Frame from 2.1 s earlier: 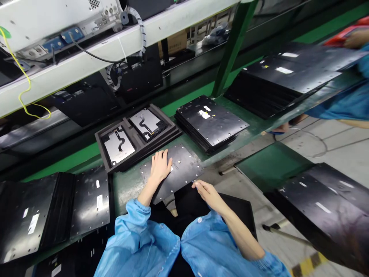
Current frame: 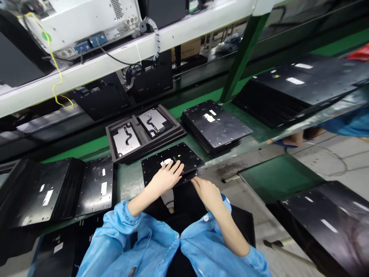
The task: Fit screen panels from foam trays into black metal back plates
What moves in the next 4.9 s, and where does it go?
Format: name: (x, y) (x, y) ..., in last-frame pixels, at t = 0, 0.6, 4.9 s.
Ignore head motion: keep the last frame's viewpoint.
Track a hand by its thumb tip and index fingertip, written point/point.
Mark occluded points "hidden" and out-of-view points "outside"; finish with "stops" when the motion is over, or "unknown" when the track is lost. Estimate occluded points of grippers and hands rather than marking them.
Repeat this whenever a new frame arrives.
black metal back plate: (172, 164) (162, 164) (157, 174)
dark foam tray: (239, 227) hidden (246, 221)
left hand: (180, 177)/(183, 166) (172, 166)/(175, 159) unknown
right hand: (193, 181)/(192, 185) (177, 186)/(174, 182) (234, 210)/(236, 209)

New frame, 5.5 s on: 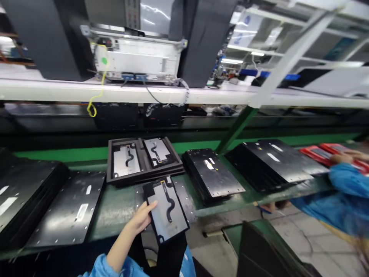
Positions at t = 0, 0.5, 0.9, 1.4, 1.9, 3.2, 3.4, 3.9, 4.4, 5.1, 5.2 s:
black metal back plate: (70, 208) (70, 208) (70, 208) (70, 208) (70, 208) (70, 208) (70, 208) (70, 208) (70, 208) (74, 210) (74, 217)
dark foam tray: (219, 233) (207, 171) (145, 155) stops
screen panel with ribbon cable: (166, 209) (162, 214) (162, 210) (162, 213) (168, 164) (120, 155) (121, 155) (122, 151) stops
left hand: (158, 203)/(161, 200) (154, 208)/(158, 203) (154, 207)/(157, 202) (152, 203)/(155, 202) (142, 200)/(151, 198) (149, 205)/(154, 201) (150, 205)/(154, 202) (150, 205)/(154, 202) (150, 209)/(153, 205) (86, 237)/(77, 221) (86, 246)/(77, 227)

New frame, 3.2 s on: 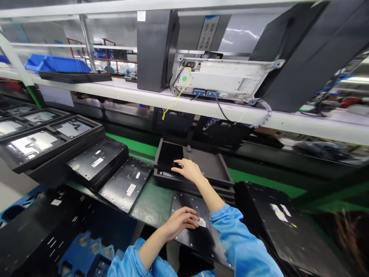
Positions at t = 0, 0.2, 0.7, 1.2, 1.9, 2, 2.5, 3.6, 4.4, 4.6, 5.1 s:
black metal back plate: (126, 183) (126, 183) (126, 183) (126, 183) (128, 183) (127, 189) (123, 216) (207, 231) (210, 229) stops
left hand: (192, 215)/(195, 214) (193, 215)/(195, 214) (193, 215)/(195, 215) (192, 219)/(194, 217) (132, 208)/(129, 192) (131, 215)/(129, 197) (121, 255)/(123, 228) (188, 251)/(197, 232) (230, 218)/(225, 207) stops
right hand: (172, 168)/(175, 163) (172, 167)/(179, 158) (177, 163)/(181, 160) (184, 168)/(182, 165) (166, 226)/(163, 223) (157, 233)/(154, 227) (133, 222)/(132, 228) (202, 249)/(202, 272) outside outside outside/(226, 276)

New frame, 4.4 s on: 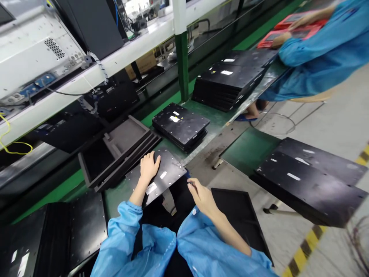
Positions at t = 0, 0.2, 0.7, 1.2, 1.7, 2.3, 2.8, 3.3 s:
black metal back plate: (158, 175) (158, 176) (158, 175) (156, 175) (156, 173) (150, 174) (146, 175) (144, 174)
left hand: (159, 157)/(155, 152) (159, 156)/(155, 152) (159, 157)/(155, 152) (159, 157)/(155, 152) (168, 188)/(166, 164) (153, 177)/(156, 170) (151, 177)/(155, 171) (149, 178)/(153, 174)
right hand: (190, 185)/(186, 182) (185, 186)/(180, 186) (181, 181)/(178, 188) (177, 181)/(176, 188) (177, 181)/(178, 188) (188, 181)/(183, 182) (163, 194)/(153, 178) (162, 191)/(152, 174)

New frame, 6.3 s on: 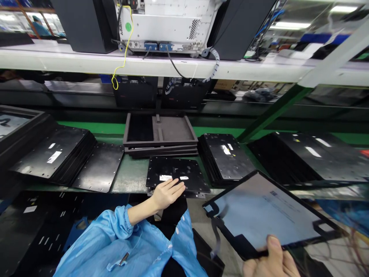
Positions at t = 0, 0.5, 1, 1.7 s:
black metal back plate: (176, 175) (175, 177) (175, 181) (173, 182)
screen panel with ribbon cable: hidden hidden (173, 143) (136, 129)
left hand: (178, 192)/(184, 188) (184, 202)/(182, 189) (177, 199)/(181, 185) (175, 199)/(178, 185)

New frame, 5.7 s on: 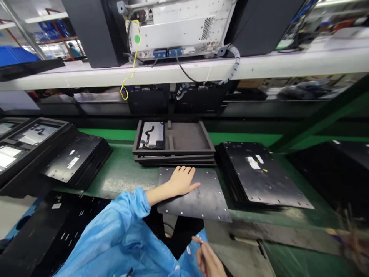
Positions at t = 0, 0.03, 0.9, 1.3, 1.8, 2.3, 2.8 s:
left hand: (201, 184)/(196, 169) (202, 184)/(196, 169) (208, 181)/(199, 170) stops
right hand: (201, 246)/(194, 247) (205, 245)/(197, 244) (218, 227)/(209, 223) (218, 227)/(209, 224) (212, 224)/(204, 224) (208, 225)/(201, 227) (207, 221)/(202, 228)

